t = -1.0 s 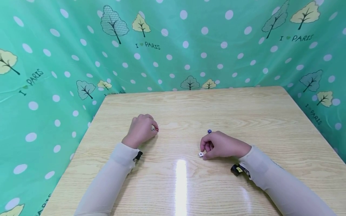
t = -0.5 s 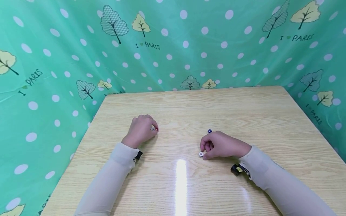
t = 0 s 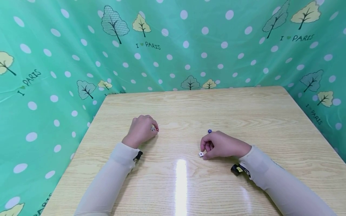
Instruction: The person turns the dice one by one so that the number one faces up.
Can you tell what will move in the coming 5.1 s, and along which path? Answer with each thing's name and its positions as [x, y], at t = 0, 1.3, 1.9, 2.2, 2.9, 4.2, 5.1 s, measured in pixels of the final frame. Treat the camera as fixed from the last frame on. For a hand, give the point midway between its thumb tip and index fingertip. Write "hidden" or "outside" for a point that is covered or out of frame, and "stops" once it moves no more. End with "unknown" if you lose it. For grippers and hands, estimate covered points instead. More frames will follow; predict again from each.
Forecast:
white die: hidden [201, 155] [201, 155] [201, 155] [197, 154] [177, 155] [176, 155]
blue die: [210, 131] [210, 131] [210, 131] [210, 131] [210, 131] [211, 131] [202, 149]
left hand: [154, 131] [182, 155] [192, 158] [196, 158] [192, 157] [174, 158] [173, 158]

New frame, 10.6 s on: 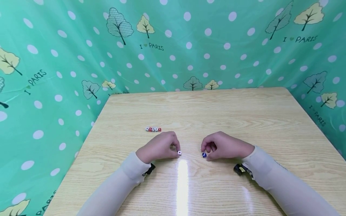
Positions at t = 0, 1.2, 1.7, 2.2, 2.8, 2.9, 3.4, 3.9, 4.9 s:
white die: [180, 153] [180, 154] [179, 153] [180, 153] [179, 152] [178, 151] [171, 139] [165, 133] [163, 129]
left hand: [177, 156] [176, 156] [177, 156] [177, 156] [176, 155] [176, 154] [168, 142] [162, 135] [160, 132]

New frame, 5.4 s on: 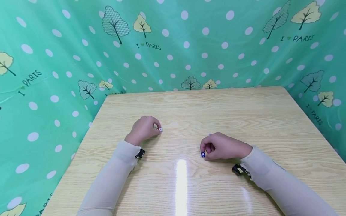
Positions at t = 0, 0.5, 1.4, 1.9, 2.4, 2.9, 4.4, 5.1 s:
blue die: [203, 154] [203, 155] [197, 157] [197, 157] [197, 157] [197, 157] [180, 150] [178, 151]
white die: [209, 136] [209, 136] [209, 136] [209, 136] [209, 136] [211, 136] [204, 147] [202, 152]
left hand: [158, 132] [157, 131] [178, 152] [185, 159] [189, 161] [193, 161] [176, 154] [174, 155]
right hand: [202, 158] [202, 158] [200, 153] [209, 139] [212, 133] [210, 138] [204, 148] [201, 154]

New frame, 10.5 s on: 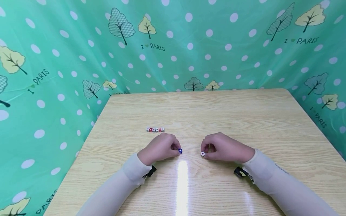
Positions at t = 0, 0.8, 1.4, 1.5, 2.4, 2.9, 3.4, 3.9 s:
blue die: [181, 151] [181, 151] [176, 144] [175, 142] [168, 130] stops
left hand: [178, 154] [178, 154] [174, 146] [173, 144] [166, 132] stops

